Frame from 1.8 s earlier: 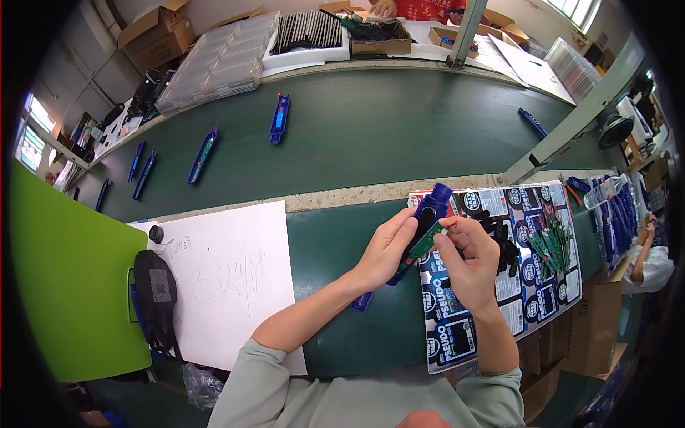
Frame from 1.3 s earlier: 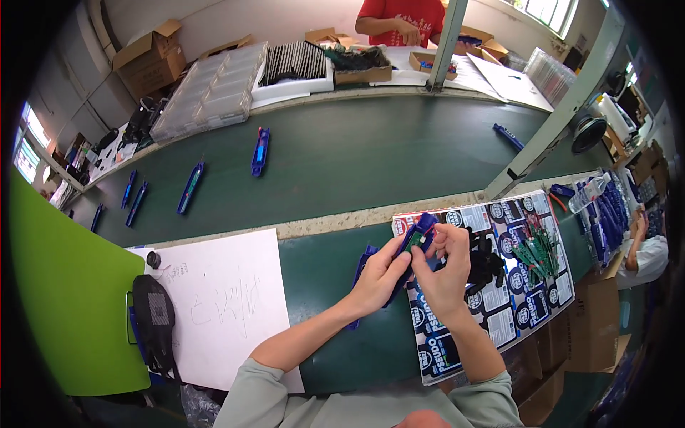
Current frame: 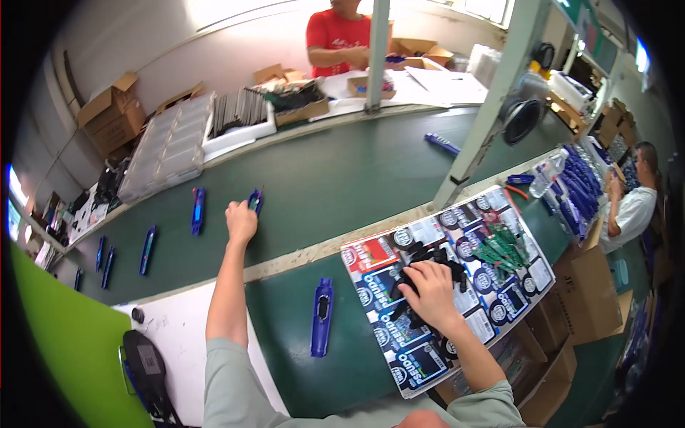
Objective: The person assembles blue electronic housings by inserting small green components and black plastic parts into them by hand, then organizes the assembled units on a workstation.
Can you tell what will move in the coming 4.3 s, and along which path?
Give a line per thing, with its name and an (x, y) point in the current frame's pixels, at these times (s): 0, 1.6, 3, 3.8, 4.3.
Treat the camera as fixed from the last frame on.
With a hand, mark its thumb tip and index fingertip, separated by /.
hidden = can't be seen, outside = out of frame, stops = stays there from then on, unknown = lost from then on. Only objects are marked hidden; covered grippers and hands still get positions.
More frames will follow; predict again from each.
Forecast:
blue plastic housing: (254, 205) (192, 235) stops
blue plastic housing: (322, 317) (343, 283) (342, 283) (302, 219) (267, 202)
green circuit board with wires: (254, 203) (193, 233) stops
green circuit board with wires: hidden (409, 261) (348, 270) (300, 215) (268, 200)
left hand: (250, 211)/(245, 202) (352, 287)/(356, 268) (352, 286)/(359, 268) (295, 228)/(296, 213) (257, 211)/(255, 198)
right hand: (404, 288)/(410, 272) (436, 252)/(441, 230) (364, 273)/(370, 255) (427, 256)/(425, 245) (431, 257)/(432, 250)

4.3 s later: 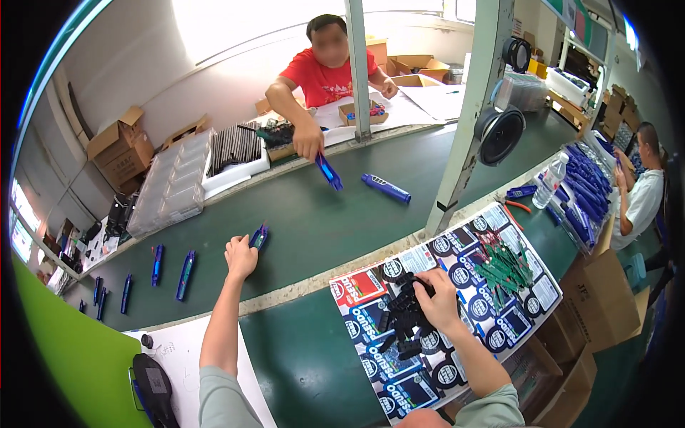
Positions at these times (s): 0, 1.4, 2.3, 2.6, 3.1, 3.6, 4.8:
blue plastic housing: (258, 241) (213, 266) stops
blue plastic housing: (386, 188) (334, 236) (308, 304) (303, 303) (310, 312) (312, 309) (306, 313)
green circuit board with wires: (259, 239) (215, 264) stops
green circuit board with wires: hidden hidden hidden hidden hidden (497, 260) (370, 310)
black oval plastic insert: hidden (429, 277) (324, 294) (327, 294) (326, 299) (325, 303) (328, 299)
left hand: (251, 248)/(249, 236) (333, 244)/(333, 221) (326, 311)/(329, 290) (329, 311)/(331, 295) (321, 316)/(322, 304) (323, 311)/(326, 297) (327, 311)/(332, 295)
right hand: (417, 287)/(418, 279) (428, 277)/(426, 267) (338, 293)/(338, 285) (331, 297)/(331, 289) (332, 305)/(335, 291) (498, 259)/(499, 253) (364, 285)/(366, 277)

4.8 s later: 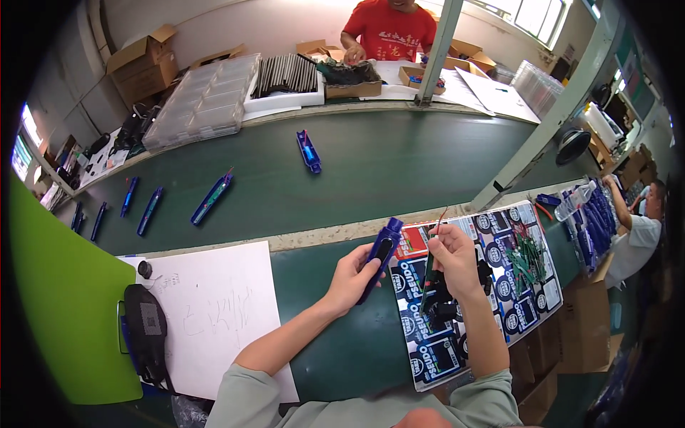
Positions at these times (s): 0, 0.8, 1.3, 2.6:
blue plastic housing: (379, 258) (383, 257) (384, 256) (367, 177)
green circuit board with wires: (430, 267) (392, 263) (386, 264) (367, 174)
left hand: (381, 261)/(386, 246) (376, 251)/(386, 241) (377, 252)/(387, 239) (356, 190)/(358, 174)
right hand: (433, 241)/(433, 234) (405, 251)/(407, 239) (398, 255)/(399, 245) (445, 295)/(460, 274)

